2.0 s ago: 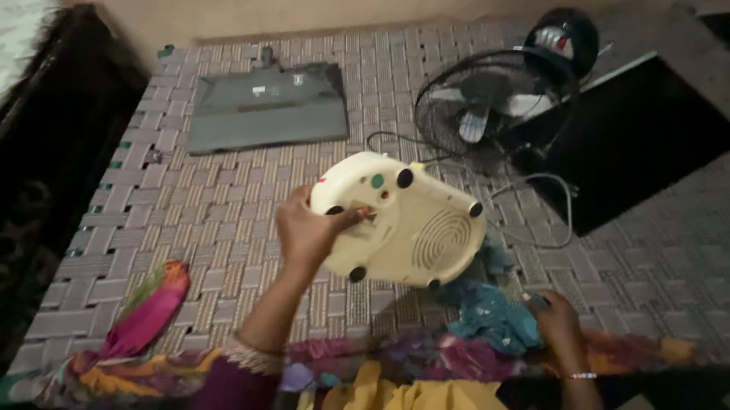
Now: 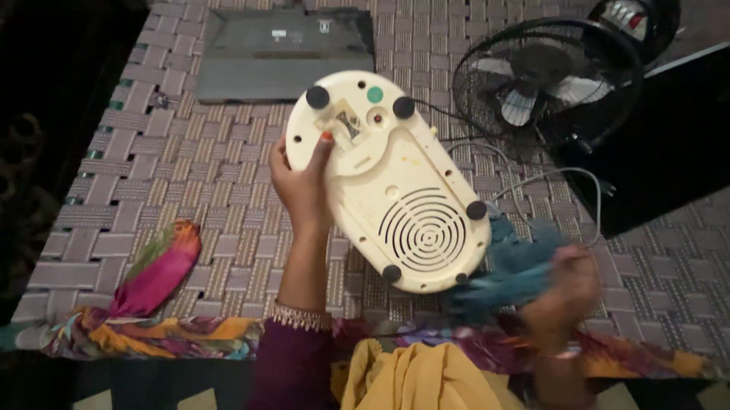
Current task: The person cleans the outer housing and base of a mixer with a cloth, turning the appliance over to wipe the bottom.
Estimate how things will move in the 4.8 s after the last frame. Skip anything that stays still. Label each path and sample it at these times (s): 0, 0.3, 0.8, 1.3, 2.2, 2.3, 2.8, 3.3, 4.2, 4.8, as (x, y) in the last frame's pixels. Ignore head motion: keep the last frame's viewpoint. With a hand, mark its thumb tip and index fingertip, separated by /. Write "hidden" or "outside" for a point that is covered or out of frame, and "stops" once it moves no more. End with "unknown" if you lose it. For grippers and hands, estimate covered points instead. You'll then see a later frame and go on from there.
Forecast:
cream plastic mixer base: (386, 182) (383, 174) (382, 177) (441, 213) (413, 172) (405, 170) (419, 176) (422, 182) (419, 184) (417, 177)
teal patterned cloth: (511, 273) (529, 280) (550, 282) (572, 255) (507, 262) (498, 257) (520, 279) (512, 279) (506, 278) (511, 270)
left hand: (326, 137)/(298, 133) (321, 131)/(296, 128) (315, 137)/(295, 132) (408, 175)/(385, 156) (372, 132)/(363, 115) (362, 123)/(354, 106) (369, 125)/(365, 108) (388, 134)/(381, 116) (382, 140)/(374, 121) (383, 137)/(371, 116)
right hand: (552, 262)/(550, 253) (602, 254)/(614, 258) (473, 233)/(477, 224) (647, 254)/(651, 249) (395, 216)/(402, 184) (385, 223)/(393, 184) (426, 280)/(413, 250) (400, 215)/(400, 180) (391, 215)/(386, 180) (394, 206)/(392, 174)

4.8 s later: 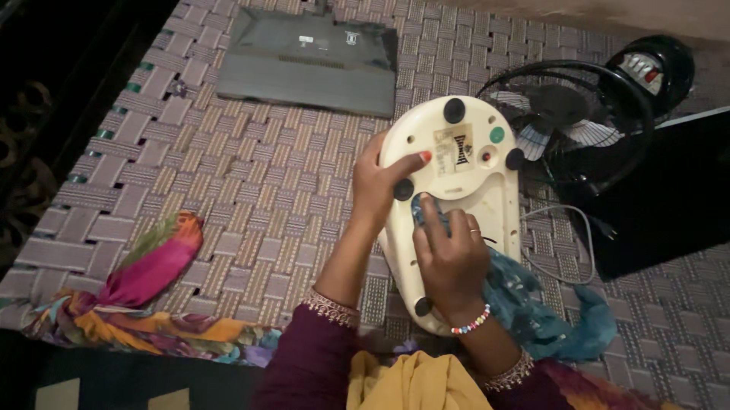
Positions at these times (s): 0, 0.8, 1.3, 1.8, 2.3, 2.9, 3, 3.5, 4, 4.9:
cream plastic mixer base: (452, 205) (452, 200) (454, 207) (447, 242) (434, 246) (437, 233) (433, 234) (445, 233) stops
teal patterned cloth: (538, 313) (554, 314) (506, 276) (488, 318) (545, 352) (554, 333) (551, 333) (555, 330) (548, 316) (470, 315)
left hand: (425, 160)/(414, 138) (419, 160)/(407, 139) (416, 163)/(404, 144) (415, 163)/(412, 159) (496, 129)/(442, 136) (483, 97)/(446, 119) (480, 97)/(447, 119) (487, 98)/(457, 119) (490, 100)/(463, 120) (485, 100)/(463, 125)
right hand: (424, 230)/(428, 199) (456, 252)/(466, 223) (512, 229)/(525, 204) (497, 267)/(514, 242) (478, 295)/(493, 264) (473, 215)/(480, 194) (472, 220)/(477, 195) (479, 219)/(485, 197) (480, 221)/(485, 206) (478, 270)/(482, 254)

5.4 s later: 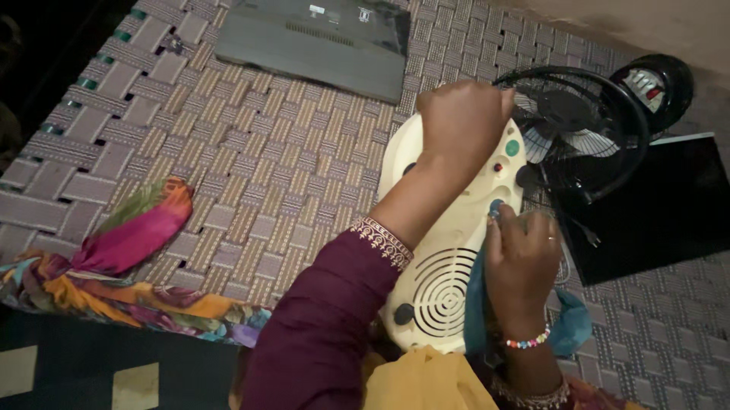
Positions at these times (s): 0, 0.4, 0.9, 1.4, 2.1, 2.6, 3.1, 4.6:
cream plastic mixer base: (453, 225) (473, 233) (464, 229) (486, 237) (475, 235) (471, 227) (463, 223) (454, 243)
teal patterned cloth: (479, 302) (558, 323) (556, 327) (553, 313) (554, 321) (524, 317) (546, 332) (555, 346)
left hand: (514, 91)/(483, 116) (535, 101)/(504, 118) (524, 96)/(493, 113) (525, 116)/(518, 117) (514, 111)/(506, 112) (529, 97)/(507, 115) (519, 85)/(492, 106) (520, 97)/(489, 98)
right hand: (492, 224)/(501, 208) (491, 289)/(503, 277) (499, 219)/(508, 215) (498, 283)/(509, 282) (509, 241)/(519, 232) (425, 318)/(430, 293) (453, 266)/(456, 243) (469, 263)/(486, 250)

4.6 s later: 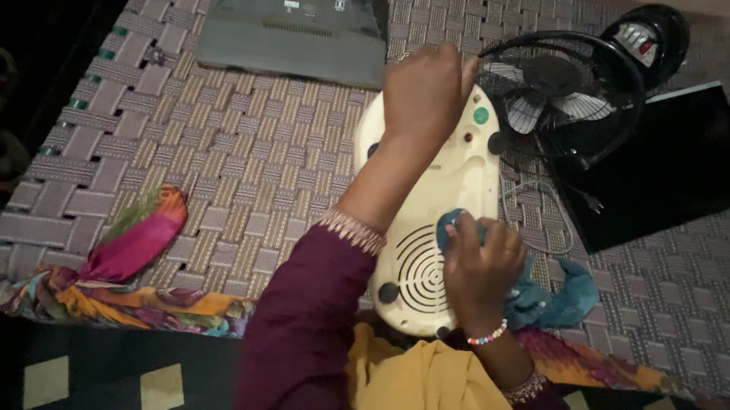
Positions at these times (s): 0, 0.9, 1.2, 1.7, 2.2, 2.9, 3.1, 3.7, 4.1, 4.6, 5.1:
cream plastic mixer base: (433, 208) (468, 187) (468, 177) (484, 185) (509, 202) (483, 186) (463, 168) (467, 142) (469, 134) (467, 133) (475, 133)
teal patterned cloth: (536, 296) (541, 301) (481, 327) (543, 295) (533, 303) (536, 305) (533, 299) (531, 293) (535, 288) (531, 284) (523, 281)
left hand: (482, 54)/(452, 60) (445, 221)/(393, 166) (451, 215)/(389, 161) (456, 226)/(401, 167) (471, 256)/(424, 188) (448, 222)/(398, 159) (439, 202)/(386, 148) (449, 166)/(409, 127) (455, 161)/(397, 119) (452, 156)/(410, 117) (463, 154)/(404, 111)
right hand: (450, 226)/(464, 211) (439, 303)/(427, 277) (498, 309)/(478, 291) (462, 308)/(465, 300) (446, 317)/(443, 317) (434, 313)/(431, 292) (458, 296)/(454, 274) (484, 252)/(494, 253) (512, 234)/(524, 231) (505, 236)/(512, 234) (482, 258)/(495, 256)

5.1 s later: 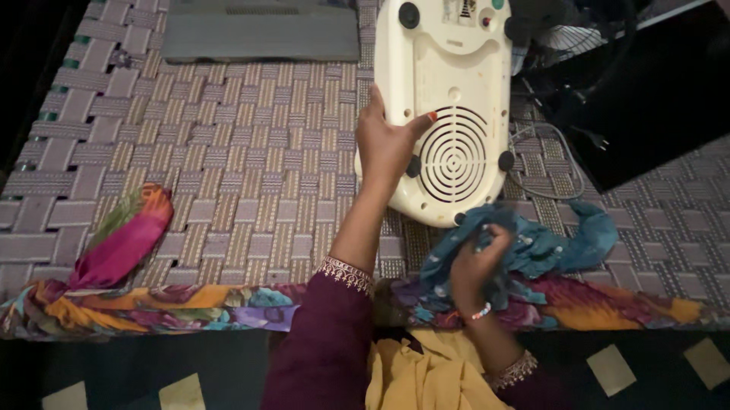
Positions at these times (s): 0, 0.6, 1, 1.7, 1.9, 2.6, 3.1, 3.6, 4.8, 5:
cream plastic mixer base: (445, 97) (445, 95) (445, 94) (453, 98) (456, 97) (468, 105) (473, 101) (467, 97) (456, 85) (442, 80)
teal patterned cloth: (522, 245) (526, 246) (526, 250) (518, 250) (521, 253) (517, 245) (512, 245) (509, 239) stops
left hand: (436, 119)/(372, 87) (437, 121)/(372, 86) (438, 121)/(373, 88) (447, 123)/(385, 85) (449, 123)/(385, 83) (455, 131)/(396, 81) (460, 132)/(407, 79) (445, 124)/(403, 76) (438, 108)/(397, 70) (427, 100)/(381, 66)
right hand: (477, 228)/(490, 224) (481, 218)/(493, 217) (457, 233)/(467, 212) (443, 266)/(444, 240) (455, 247)/(465, 229) (433, 221)/(442, 205) (443, 229)/(444, 210) (419, 210)/(432, 196) (444, 217)/(445, 195) (429, 199)/(439, 181)

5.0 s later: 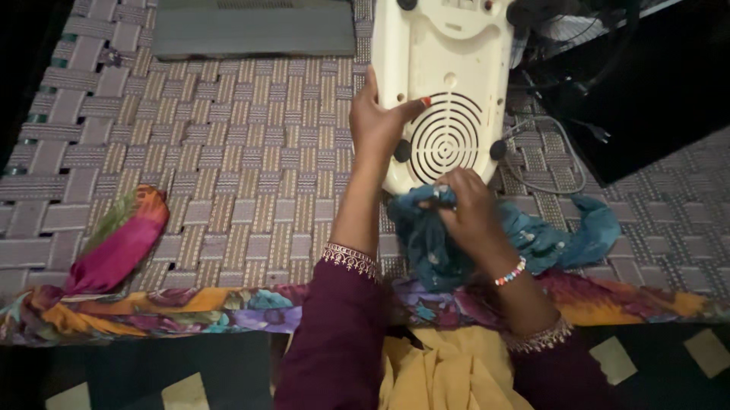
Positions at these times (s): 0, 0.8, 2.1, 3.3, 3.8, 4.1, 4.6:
cream plastic mixer base: (443, 80) (440, 79) (439, 71) (432, 56) (430, 55) (427, 55) (421, 54)
left hand: (427, 101)/(379, 67) (427, 104)/(380, 71) (422, 89)/(398, 60) (437, 87)/(362, 65) (432, 82)/(361, 65) (432, 82)/(360, 64) (427, 80)/(353, 67)
right hand: (431, 202)/(441, 183) (416, 210)/(439, 188) (463, 240)/(480, 232) (425, 173)/(432, 149) (433, 177)/(432, 151) (432, 180)/(429, 153) (436, 173)/(434, 142)

